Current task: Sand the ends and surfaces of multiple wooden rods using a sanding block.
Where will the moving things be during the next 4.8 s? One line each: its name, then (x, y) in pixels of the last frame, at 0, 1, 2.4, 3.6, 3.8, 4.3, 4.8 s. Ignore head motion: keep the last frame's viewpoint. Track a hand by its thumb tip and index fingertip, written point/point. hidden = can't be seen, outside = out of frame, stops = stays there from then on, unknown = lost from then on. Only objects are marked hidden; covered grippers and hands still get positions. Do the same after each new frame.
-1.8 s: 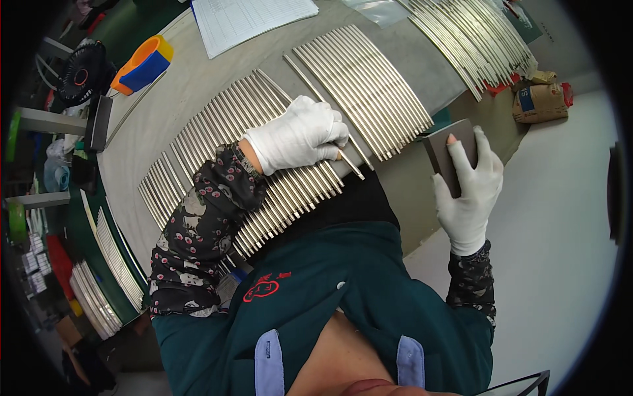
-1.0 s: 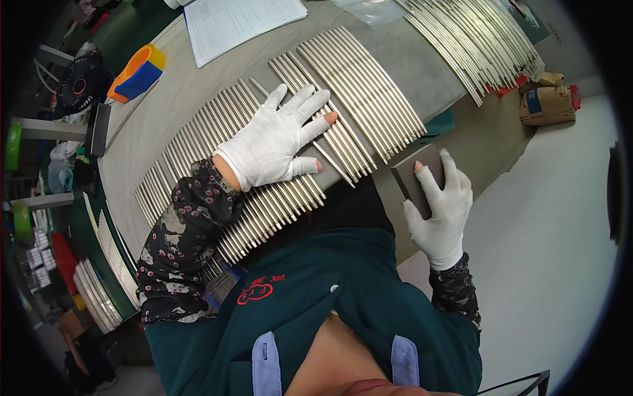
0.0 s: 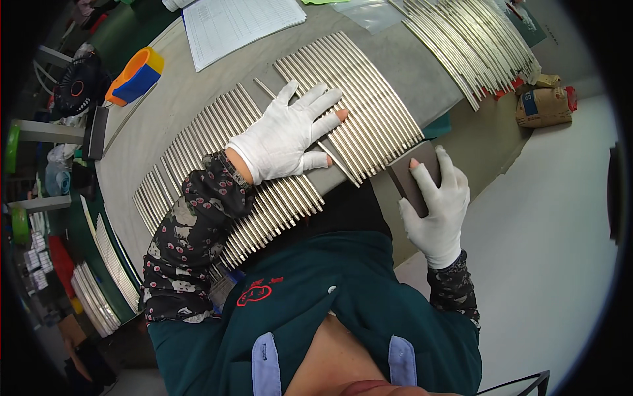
dark sanding block: (416, 175) (370, 145) hidden (394, 158) (374, 125) (414, 174) (378, 134)
left hand: (330, 162)/(343, 108) (313, 153)/(324, 104) (343, 131)/(355, 86) (340, 138)/(348, 93) (342, 140)/(350, 92) (331, 141)/(342, 91) (329, 145)/(333, 93)
right hand: (407, 202)/(413, 163) (365, 173)/(365, 134) unknown

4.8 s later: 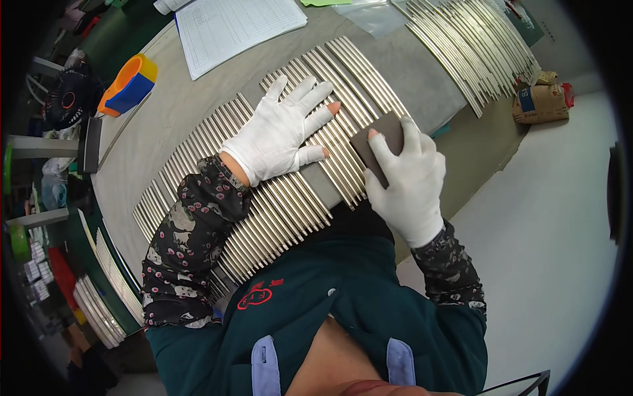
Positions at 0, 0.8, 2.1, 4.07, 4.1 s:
dark sanding block: (380, 145) (414, 153) (410, 177) (394, 182) (401, 191)
batch of shiny rods: (339, 119) hidden (326, 134) (305, 148) (305, 148)
right hand: (375, 171)/(375, 134) (407, 180)/(409, 142) (405, 206)/(408, 168) (389, 208)/(386, 168) (399, 221)/(396, 182)

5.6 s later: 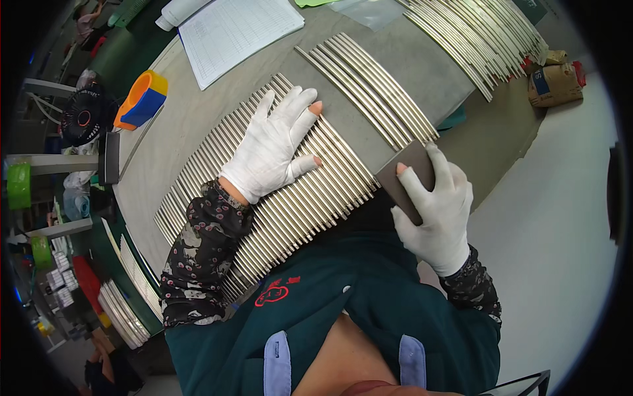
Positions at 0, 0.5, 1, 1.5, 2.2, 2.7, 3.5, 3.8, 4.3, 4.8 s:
dark sanding block: (407, 176) (393, 176) (381, 162) (441, 188) (443, 177) (450, 175) (441, 178) stops
batch of shiny rods: (311, 153) (307, 155) (311, 153) (328, 147) (370, 96) (368, 99) (345, 119) (349, 115) (357, 111) (360, 110)
left hand: (327, 166)/(323, 107) (321, 176)/(318, 116) (324, 175)/(317, 118) (324, 90)/(314, 42) (357, 131)/(361, 78) (367, 104)/(379, 61) (327, 132)/(334, 81) (339, 116)/(344, 73) (347, 108)/(354, 67) (356, 101)/(358, 64)
right hand: (403, 209)/(403, 169) (392, 207)/(387, 169) (379, 189)/(372, 151) (435, 217)/(439, 178) (435, 205)/(442, 166) (442, 203)/(450, 164) (436, 204)/(440, 166) (438, 205)/(445, 168) (442, 204)/(447, 167) (436, 206)/(442, 168)

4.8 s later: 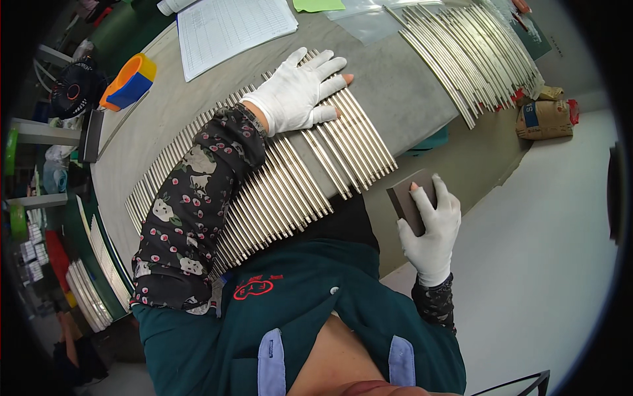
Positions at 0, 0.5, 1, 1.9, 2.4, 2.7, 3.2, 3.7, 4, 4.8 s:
dark sanding block: (413, 199) (409, 200) (412, 199) (388, 181) (410, 197) (390, 185) (421, 187) (384, 195) (375, 191) (429, 196)
left hand: (336, 112)/(346, 75) (347, 105)/(353, 70) (343, 109)/(349, 72) (351, 115)/(354, 76) (347, 115)/(351, 74) (338, 118)/(343, 76) stops
right hand: (404, 224)/(414, 188) (401, 227)/(411, 189) (403, 226)/(414, 190) (380, 204)/(379, 166) (403, 226)/(406, 186) (385, 216)/(385, 175) (410, 217)/(416, 178) (379, 226)/(380, 184) (373, 223)/(372, 182) (418, 210)/(435, 179)

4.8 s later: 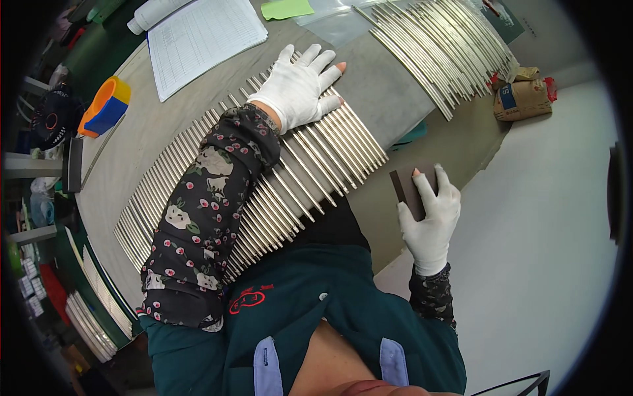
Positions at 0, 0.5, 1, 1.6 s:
dark sanding block: (413, 192) (415, 201) (419, 192) (370, 215)
left hand: (338, 100)/(337, 65) (354, 83)/(351, 41) (233, 158)/(244, 102) unknown
right hand: (403, 207)/(417, 174) (405, 216)/(420, 184) (409, 206)/(421, 173) (365, 242)/(366, 207)

